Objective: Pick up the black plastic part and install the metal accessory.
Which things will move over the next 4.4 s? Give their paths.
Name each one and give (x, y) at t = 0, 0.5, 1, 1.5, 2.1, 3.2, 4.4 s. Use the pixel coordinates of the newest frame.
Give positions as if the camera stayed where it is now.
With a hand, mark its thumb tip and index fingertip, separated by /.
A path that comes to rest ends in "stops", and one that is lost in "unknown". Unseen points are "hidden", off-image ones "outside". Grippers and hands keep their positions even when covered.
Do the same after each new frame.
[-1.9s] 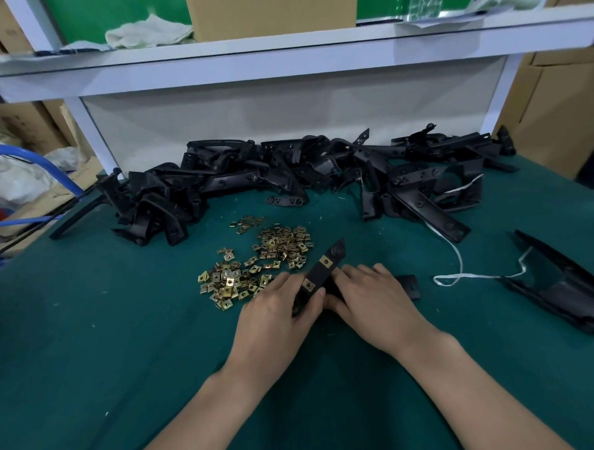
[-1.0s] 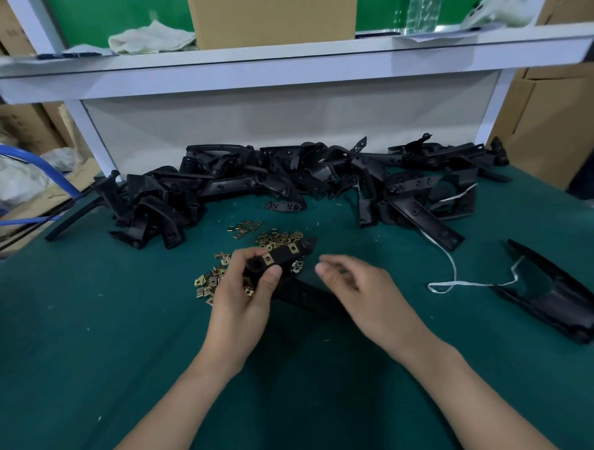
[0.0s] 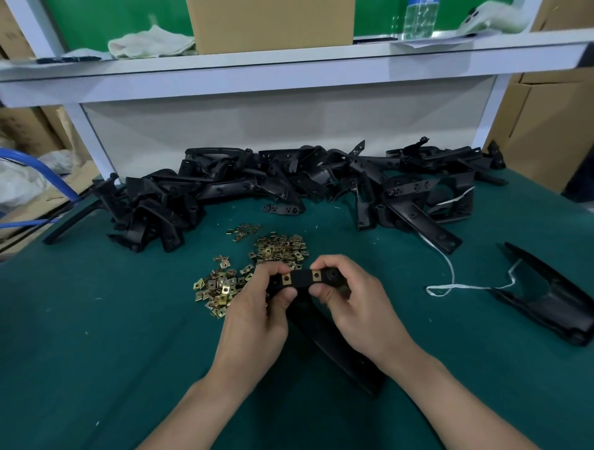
black plastic bracket: (314, 321) (314, 314) (312, 312) (300, 257) (309, 246) (311, 247) (330, 330)
left hand: (288, 290)/(291, 273) (294, 291)/(296, 271) (287, 294)/(295, 274) (299, 285)/(295, 272) (293, 290)/(288, 264) (287, 295)/(284, 266) (308, 292)/(306, 265)
right hand: (311, 285)/(310, 270) (322, 285)/(313, 265) (322, 286)/(313, 267) (328, 270)/(324, 264) (306, 293)/(316, 266) (318, 289)/(306, 272) (333, 290)/(318, 267)

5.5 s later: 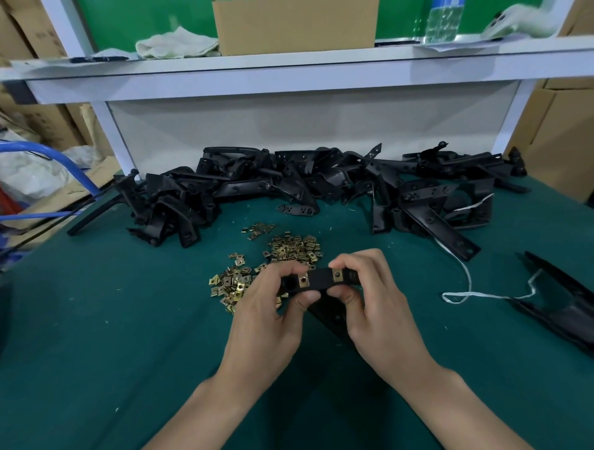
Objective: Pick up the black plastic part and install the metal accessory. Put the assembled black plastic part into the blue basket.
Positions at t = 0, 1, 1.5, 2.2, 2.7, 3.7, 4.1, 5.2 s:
black plastic bracket: (327, 306) outside hidden hidden hidden hidden hidden hidden
black plastic bracket: (381, 199) (381, 199) (381, 199) (381, 199) (381, 199) (381, 199) (381, 199) (398, 187)
pile of brass clip nuts: (264, 264) (264, 264) (264, 264) (264, 264) (264, 264) (272, 256) (275, 253) (267, 243)
left hand: (311, 289)/(308, 269) (532, 334)/outside outside outside (286, 313)/(241, 265) (294, 273)/(284, 243) (283, 269)/(282, 254) (278, 259)/(269, 265)
right hand: (340, 286)/(330, 263) outside unknown

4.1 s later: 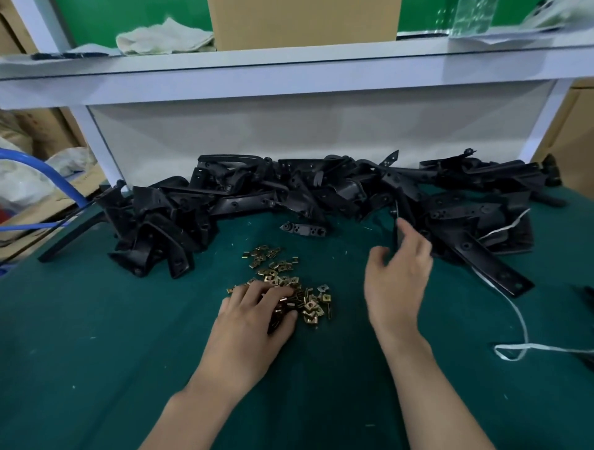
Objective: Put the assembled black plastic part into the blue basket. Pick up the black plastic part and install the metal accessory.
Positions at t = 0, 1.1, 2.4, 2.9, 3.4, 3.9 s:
black plastic bracket: (405, 212) (432, 210) (355, 322) (353, 326) (356, 325) (376, 349)
pile of brass clip nuts: (286, 297) (280, 308) stops
left hand: (294, 312)/(292, 291) (288, 302)/(277, 305) (260, 285)/(269, 276) (261, 283)/(269, 275) (256, 280)/(258, 271) (237, 273)/(245, 259)
right hand: (383, 246)/(401, 220) (484, 164)/(497, 163) (330, 250)/(311, 282) (324, 253)/(306, 284) (329, 254)/(308, 280) (345, 273)/(323, 295)

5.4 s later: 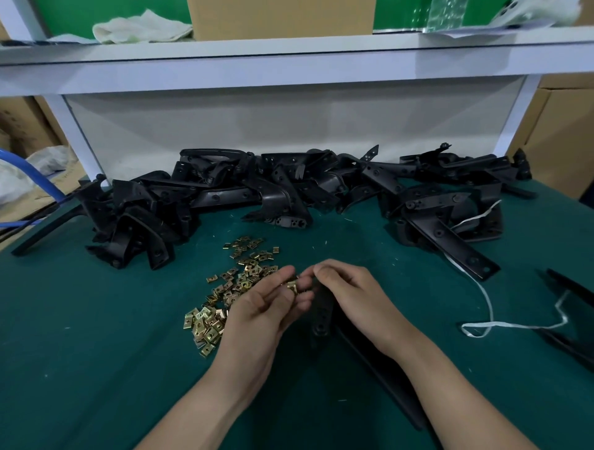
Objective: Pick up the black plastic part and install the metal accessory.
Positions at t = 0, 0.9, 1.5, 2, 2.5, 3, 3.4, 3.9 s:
black plastic bracket: (353, 336) (352, 337) (352, 335) (352, 335) (352, 336) (368, 319) stops
brass clip nut: (291, 287) (299, 282) (300, 283) (297, 279) (303, 283) (323, 301) stops
left hand: (289, 292)/(295, 269) (288, 282)/(301, 272) (293, 287)/(300, 269) (287, 278)/(301, 269) (294, 281)/(304, 279) (316, 295)/(325, 296) stops
right hand: (316, 264)/(298, 275) (305, 276)/(301, 286) (324, 253)/(302, 263) (324, 252)/(302, 267) (314, 261)/(311, 288) (334, 240)/(337, 273) (334, 238)/(337, 270) (329, 242)/(334, 274)

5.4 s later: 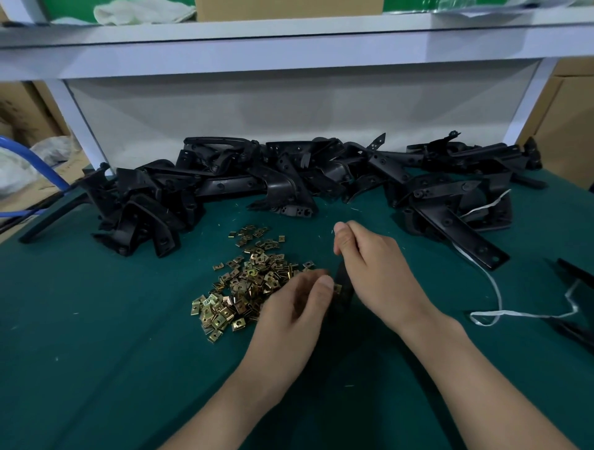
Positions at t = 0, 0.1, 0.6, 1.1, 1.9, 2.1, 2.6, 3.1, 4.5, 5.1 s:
black plastic bracket: (347, 289) (344, 283) (333, 285) (330, 288) (350, 297) (345, 326) (348, 334) (346, 346) (350, 330) (350, 325)
brass clip nut: (336, 289) (335, 284) (322, 288) (325, 291) (345, 294) (333, 317) (333, 321) (328, 335) (334, 323) (336, 319)
left hand: (329, 281)/(337, 275) (349, 292)/(344, 297) (346, 301)/(321, 322) (341, 300)/(317, 325) (284, 286)/(260, 269) (283, 291)/(271, 270) (257, 274)/(256, 281) (248, 258)/(251, 256) (291, 262)/(302, 258) (293, 266)/(301, 249)
right hand: (340, 223)/(340, 255) (343, 221)/(338, 251) (330, 222)/(322, 251) (327, 222)/(319, 251) (339, 226)/(325, 234) (308, 251)/(306, 263) (309, 257)/(307, 271) (293, 268)/(287, 280) (303, 259)/(291, 258) (300, 260)/(291, 259)

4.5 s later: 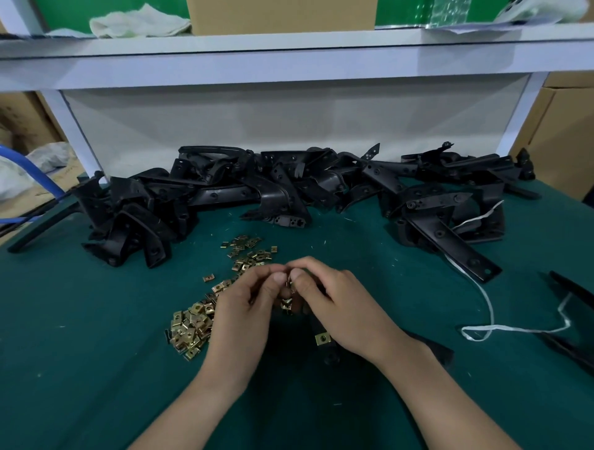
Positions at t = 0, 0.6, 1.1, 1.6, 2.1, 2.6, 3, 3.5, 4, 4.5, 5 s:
brass clip nut: (288, 278) (286, 271) (288, 272) (284, 271) (284, 270) (286, 271) (287, 273) (292, 275) (291, 273) (289, 273) (279, 270)
left hand: (281, 275)/(292, 271) (282, 279)/(291, 263) (285, 278)/(292, 265) (281, 274)/(286, 267) (278, 274)/(285, 267) (278, 273)/(284, 267) (278, 273)/(289, 273) (285, 276)/(292, 272) (292, 280)/(293, 273) (284, 279)/(291, 272) (276, 272)/(284, 270)
right hand: (292, 273)/(280, 271) (289, 274)/(281, 272) (293, 273)/(285, 272) (289, 276)/(283, 266) (290, 276)/(284, 267) (292, 272)/(285, 271) (292, 271)/(285, 273) (294, 272)/(295, 278) (294, 272)/(299, 278) (291, 277)/(289, 275) (295, 266)/(297, 274)

